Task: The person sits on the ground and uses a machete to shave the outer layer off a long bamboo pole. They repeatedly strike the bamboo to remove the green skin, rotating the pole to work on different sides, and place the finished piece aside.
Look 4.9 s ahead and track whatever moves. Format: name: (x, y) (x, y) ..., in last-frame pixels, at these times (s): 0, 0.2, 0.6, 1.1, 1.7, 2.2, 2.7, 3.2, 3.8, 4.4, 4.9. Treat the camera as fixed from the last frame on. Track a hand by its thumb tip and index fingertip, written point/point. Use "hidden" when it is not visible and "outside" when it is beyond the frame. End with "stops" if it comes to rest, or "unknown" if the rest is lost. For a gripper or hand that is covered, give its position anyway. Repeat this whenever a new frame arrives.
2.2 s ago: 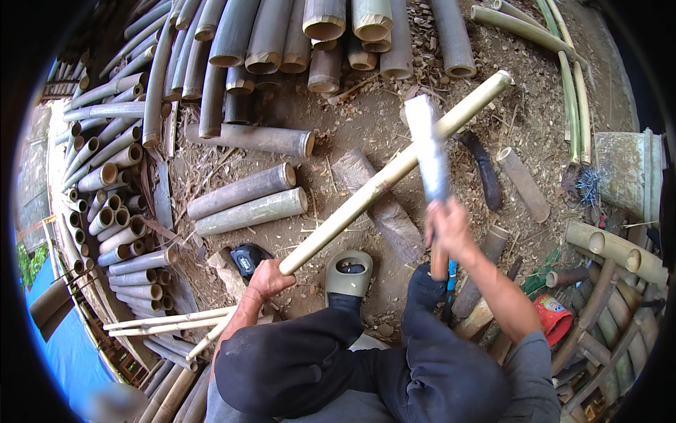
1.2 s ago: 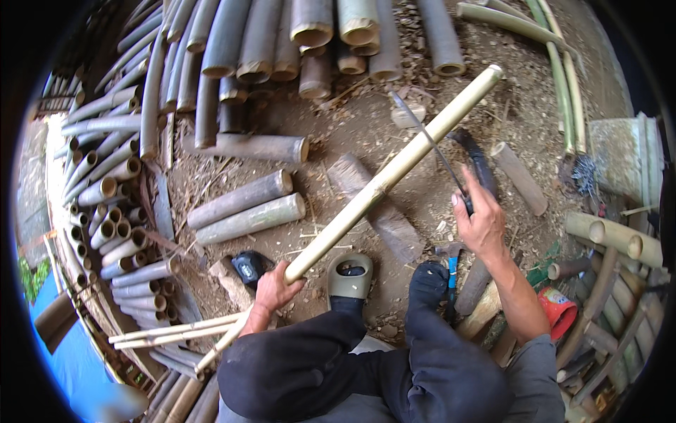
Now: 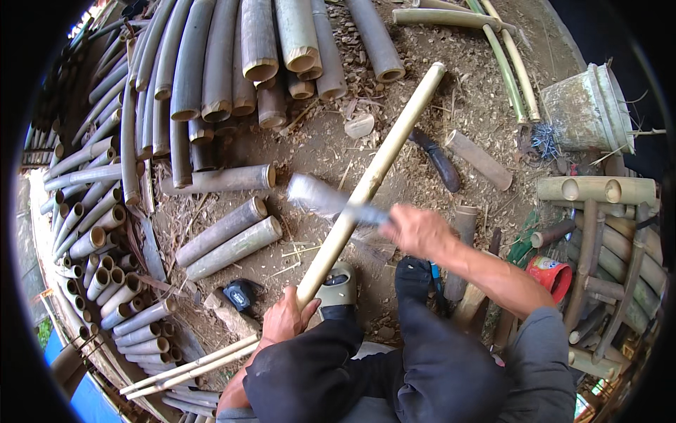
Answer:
machete with wooden handle: (359, 213) (409, 166) (363, 242) (364, 225) (391, 181) (375, 192) (366, 221) (369, 227) (382, 189) (409, 163) (439, 161)
left hand: (317, 301)/(293, 296) (318, 302)/(296, 290) (316, 299)/(307, 310) (311, 290)/(315, 309) (307, 288)/(313, 308) (305, 286)/(314, 307) (312, 287)/(313, 304) (320, 295)/(301, 286) (315, 297)/(298, 285) (319, 305)/(302, 290) (302, 305)/(288, 291)
right hand: (385, 226)/(403, 220) (408, 180)/(425, 195) (383, 250)/(398, 235) (388, 235)/(403, 224) (396, 199)/(408, 198) (387, 205)/(402, 199) (401, 197)/(412, 201) (390, 231)/(400, 219) (395, 195)/(412, 195) (409, 181)/(423, 188) (443, 180)/(439, 192)

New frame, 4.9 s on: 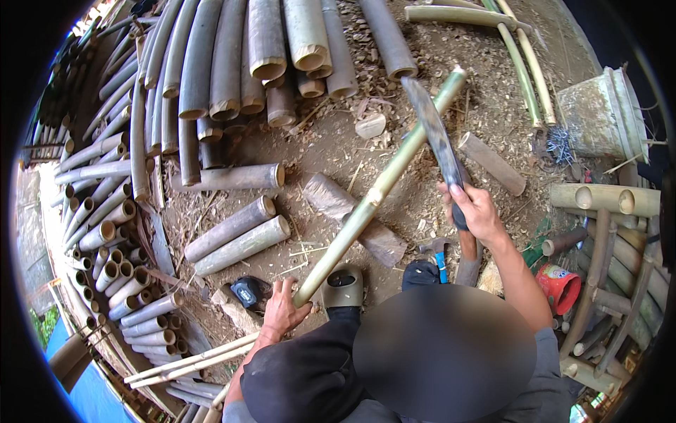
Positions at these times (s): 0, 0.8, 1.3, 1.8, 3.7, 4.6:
long green bamboo pole: (340, 244) (334, 254) (335, 254) (337, 251) (352, 227) (350, 228)
machete with wooden handle: (449, 164) (400, 205) (378, 228) (378, 232) (386, 202) (424, 159)
left hand: (308, 305)/(294, 290) (303, 304)/(295, 294) (306, 306)/(296, 296) (312, 306)/(301, 293) (328, 284)/(317, 264) (323, 284)/(314, 267)
right hand: (452, 184)/(448, 196) (406, 223)/(407, 233) (398, 239)/(405, 247) (395, 249)/(404, 260) (401, 229)/(395, 206) (432, 186)/(432, 158)

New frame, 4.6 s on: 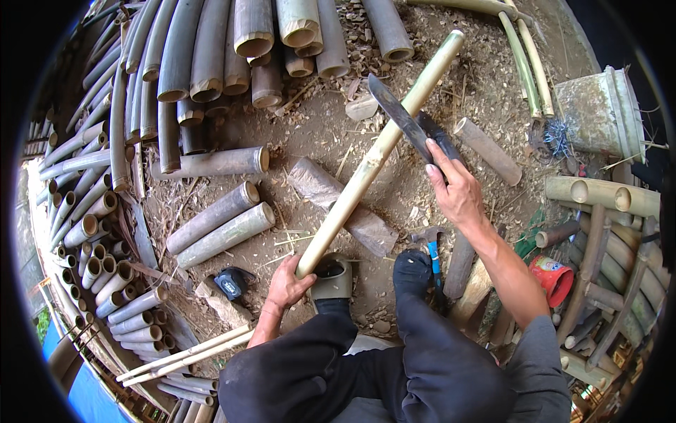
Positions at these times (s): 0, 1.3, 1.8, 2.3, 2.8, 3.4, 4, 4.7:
long green bamboo pole: (338, 215) (330, 238) (330, 237) (329, 235) (329, 236) (325, 241) (330, 233) (331, 230)
machete with wooden handle: (419, 143) (365, 225) (383, 191) (397, 180) (369, 222) (365, 239) (371, 220) (412, 170)
left hand: (311, 274)/(301, 255) (303, 293)/(292, 283) (304, 294)/(291, 285) (303, 294)/(296, 284) (301, 292)/(293, 284) (303, 289)/(291, 281) (302, 290)/(296, 284) (312, 279)/(296, 272)
right hand: (427, 171)/(428, 141) (388, 219)/(394, 223) (397, 215)/(403, 221) (404, 199)/(407, 207) (390, 220)/(400, 227) (385, 233)/(396, 234) (392, 219)/(402, 224) (404, 199)/(411, 209)

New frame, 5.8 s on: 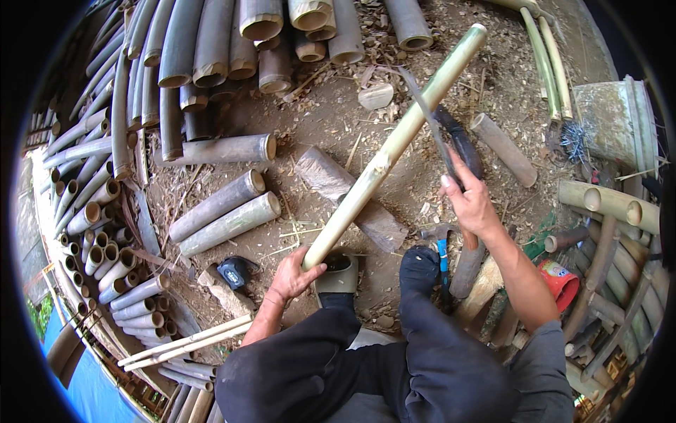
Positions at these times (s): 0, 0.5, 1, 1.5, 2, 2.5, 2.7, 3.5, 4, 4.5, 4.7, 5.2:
long green bamboo pole: (344, 213) (351, 203) (353, 202) (351, 202) (344, 215) (344, 213) (342, 213) (401, 174) (384, 170) (306, 183) (297, 178) (351, 169)
machete with wooden handle: (445, 155) (391, 179) (399, 169) (402, 160) (440, 153) (417, 171) (381, 211) (517, 229) (488, 224) (462, 204) (473, 199) (452, 199)
left hand: (324, 266)/(312, 249) (335, 251)/(316, 242) (334, 251)/(316, 242) (333, 253)/(316, 241) (325, 265)/(304, 262) (323, 264)/(303, 262) (322, 263)/(303, 260) (372, 222)/(356, 191) (312, 281)/(295, 271) (259, 244)/(246, 226) (273, 223)/(260, 213) (278, 261)/(266, 253)
right hand: (441, 178)/(442, 153) (405, 217)/(398, 192) (410, 208)/(402, 184) (420, 193)/(418, 164) (431, 171)/(431, 181) (423, 186)/(423, 194) (408, 212)/(411, 219) (502, 243)/(498, 244) (478, 256)/(480, 240) (463, 242)/(462, 221) (475, 237)/(473, 215) (448, 240)/(445, 228)

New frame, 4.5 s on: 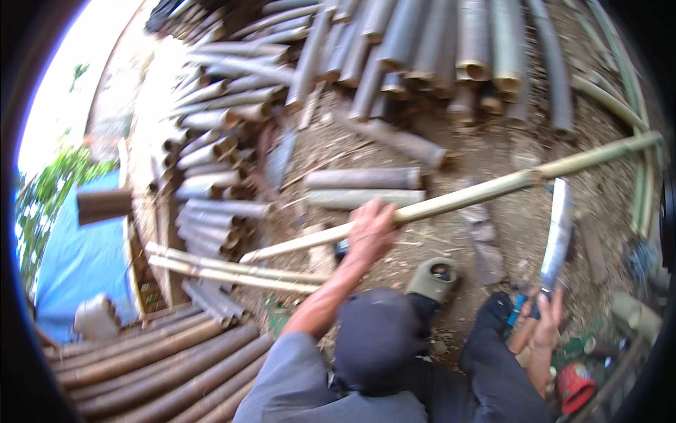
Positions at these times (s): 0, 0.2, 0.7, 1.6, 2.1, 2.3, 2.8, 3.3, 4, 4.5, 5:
long green bamboo pole: (454, 200) (443, 194) (478, 210) (478, 219) (474, 217) (469, 219) (476, 219) (479, 216) (489, 207) (485, 214) (483, 216)
machete with wooden handle: (551, 264) (559, 265) (548, 256) (540, 214) (553, 218) (489, 230) (510, 225) (532, 228) (539, 220) (549, 218) (469, 261)
left hand: (392, 228)/(392, 209) (405, 220)/(400, 206) (386, 253)/(379, 243) (377, 252)/(370, 246) (374, 249)/(369, 241) (378, 249)/(372, 240) (377, 250)/(374, 242) (376, 252)/(375, 242) (386, 247)/(378, 240) (379, 249)/(374, 241) (377, 250)/(373, 240)
right hand: (542, 293)/(546, 279) (550, 294)/(554, 279) (535, 285)/(534, 277) (519, 241)/(519, 244) (533, 233)/(528, 236) (498, 250)/(498, 253) (511, 245)/(510, 251) (510, 251)/(506, 259) (529, 238)/(525, 241) (539, 233)/(536, 238) (483, 273)/(483, 276)

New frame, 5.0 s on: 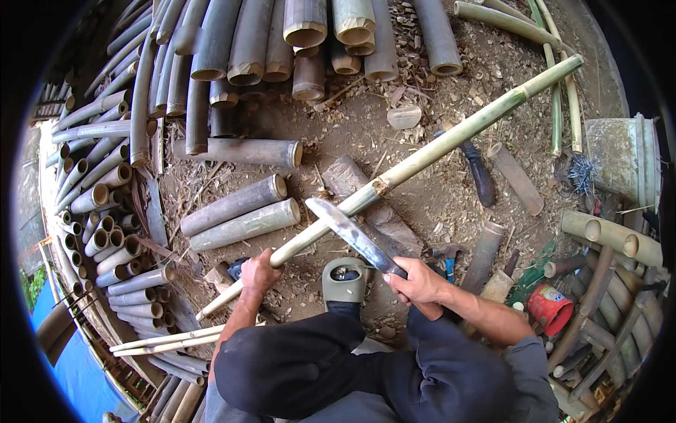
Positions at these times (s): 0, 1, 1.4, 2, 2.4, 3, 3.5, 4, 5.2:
long green bamboo pole: (379, 186) (378, 191) (377, 189) (374, 192) (376, 188) (372, 191) (378, 183) (451, 191) (447, 218)
machete with wooden handle: (373, 253) (467, 188) (467, 179) (406, 213) (458, 191) (403, 224) (388, 237) (501, 204) (467, 206)
left hand: (279, 265)/(270, 257) (276, 264)/(268, 261) (274, 267)/(269, 260) (275, 270)/(272, 259) (276, 271)/(273, 259) (276, 272)/(272, 262) (277, 271)/(275, 263) (322, 316)/(318, 307) (331, 331)/(330, 329)
right hand: (394, 262)/(395, 263) (439, 213)/(435, 219) (459, 195)/(453, 199) (412, 238)/(412, 241) (436, 223)/(432, 230) (408, 258)/(408, 259) (405, 275)/(405, 272) (501, 231)/(504, 235) (457, 246)/(469, 253)

